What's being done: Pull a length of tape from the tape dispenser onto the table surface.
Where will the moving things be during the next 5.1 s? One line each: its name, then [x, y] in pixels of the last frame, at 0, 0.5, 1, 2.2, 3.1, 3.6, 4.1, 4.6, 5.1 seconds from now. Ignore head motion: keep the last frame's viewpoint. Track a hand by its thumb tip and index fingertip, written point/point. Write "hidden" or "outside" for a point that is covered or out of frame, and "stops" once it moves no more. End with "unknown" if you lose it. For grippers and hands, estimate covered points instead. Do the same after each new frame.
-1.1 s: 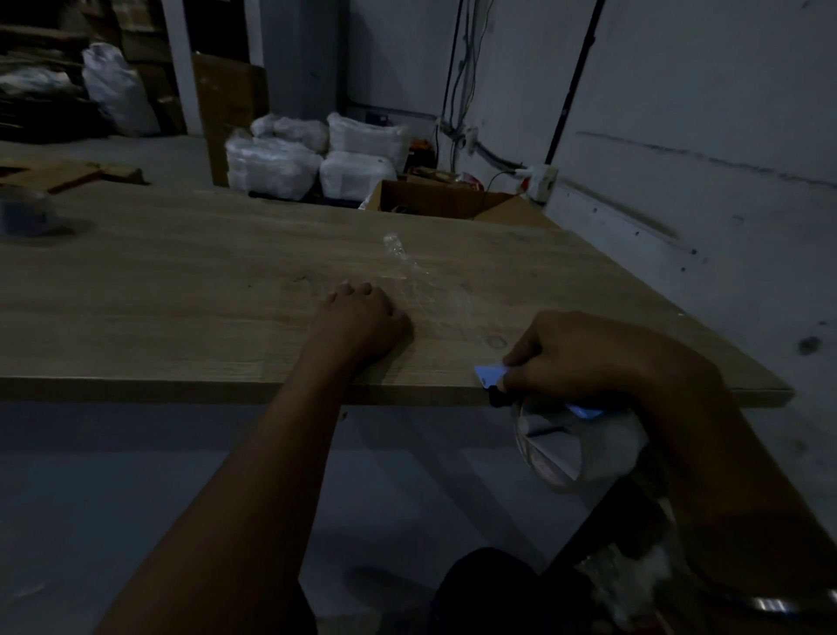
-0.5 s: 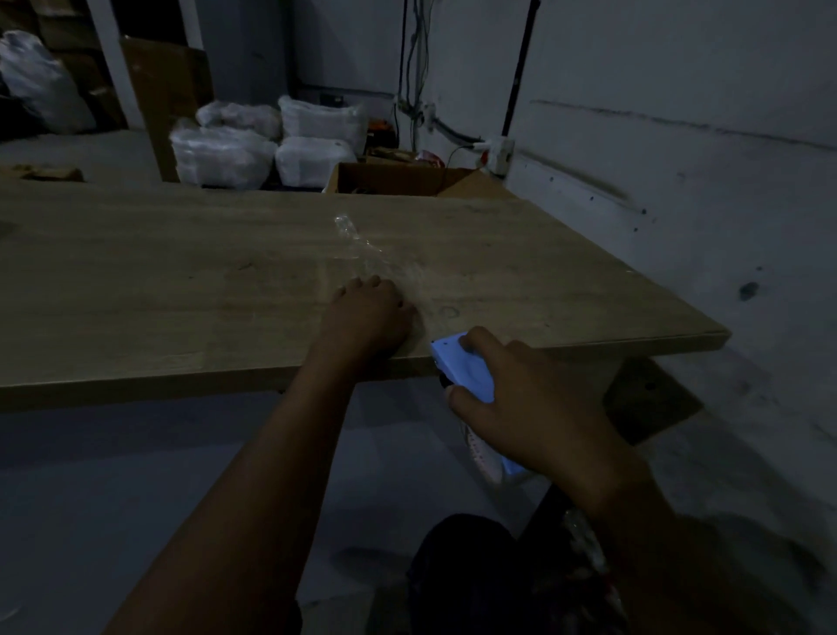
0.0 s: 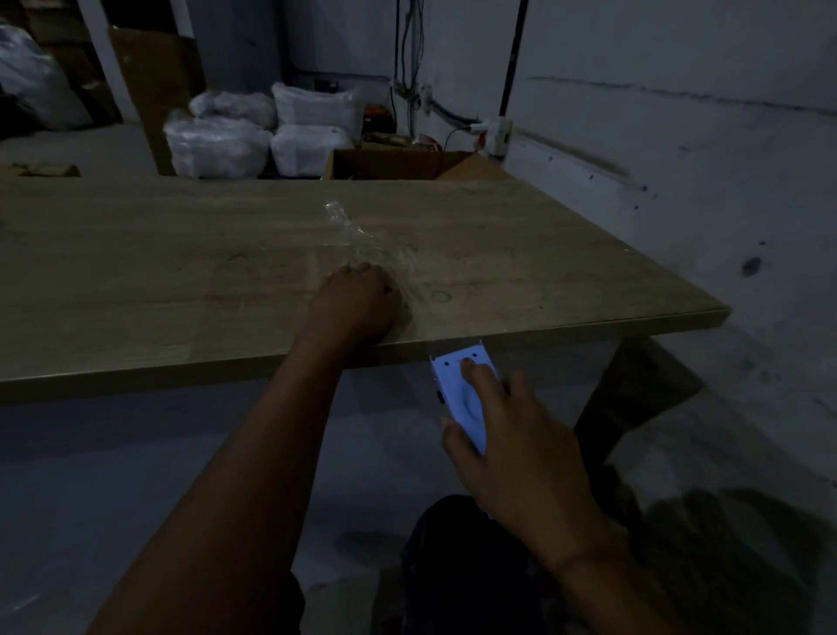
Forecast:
blue tape dispenser with clear tape roll: [473, 406] [474, 423] [480, 443] [457, 422] [461, 418] [467, 425] [467, 446] [465, 461] [462, 474]
right hand: [443, 423]/[464, 361] [446, 440]/[472, 387] [451, 462]/[474, 411] [428, 423]/[453, 383] [433, 405]/[451, 375] [440, 399]/[453, 390] [435, 417]/[445, 404] [437, 432]/[447, 422] [425, 445]/[428, 414]

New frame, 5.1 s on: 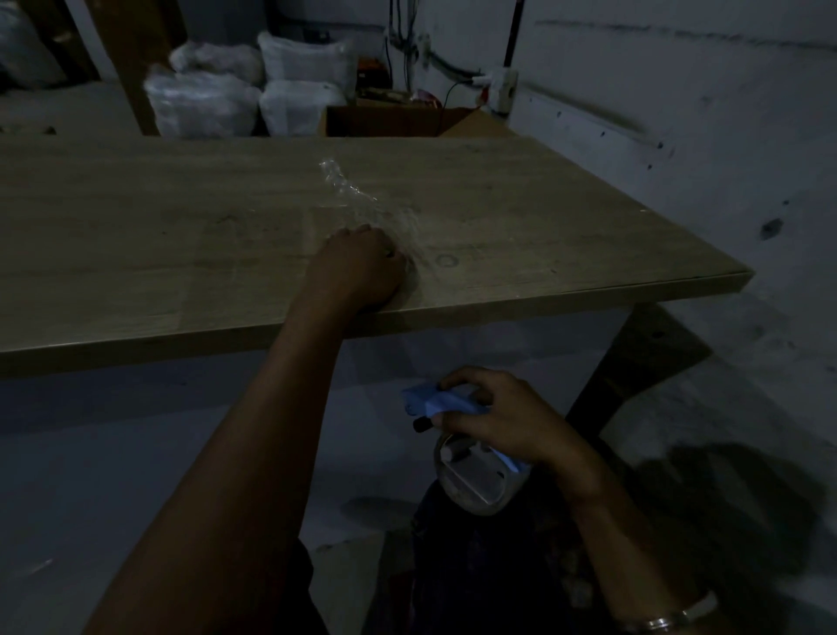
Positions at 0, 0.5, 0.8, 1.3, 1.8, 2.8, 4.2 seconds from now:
blue tape dispenser with clear tape roll: [471, 445] [448, 399] [420, 307] [390, 224] [383, 208] [378, 211] [374, 210]
left hand: [400, 246]/[379, 257] [354, 225]/[374, 219] [339, 210]/[352, 210] [346, 188]/[364, 203] [344, 169]/[358, 187] [343, 177]/[348, 183] [316, 160]/[332, 182]
right hand: [432, 417]/[434, 385] [420, 361]/[405, 323] [412, 247]/[403, 245] [393, 172]/[386, 196] [384, 161]/[389, 183] [401, 172]/[399, 200] [412, 169]/[404, 203]

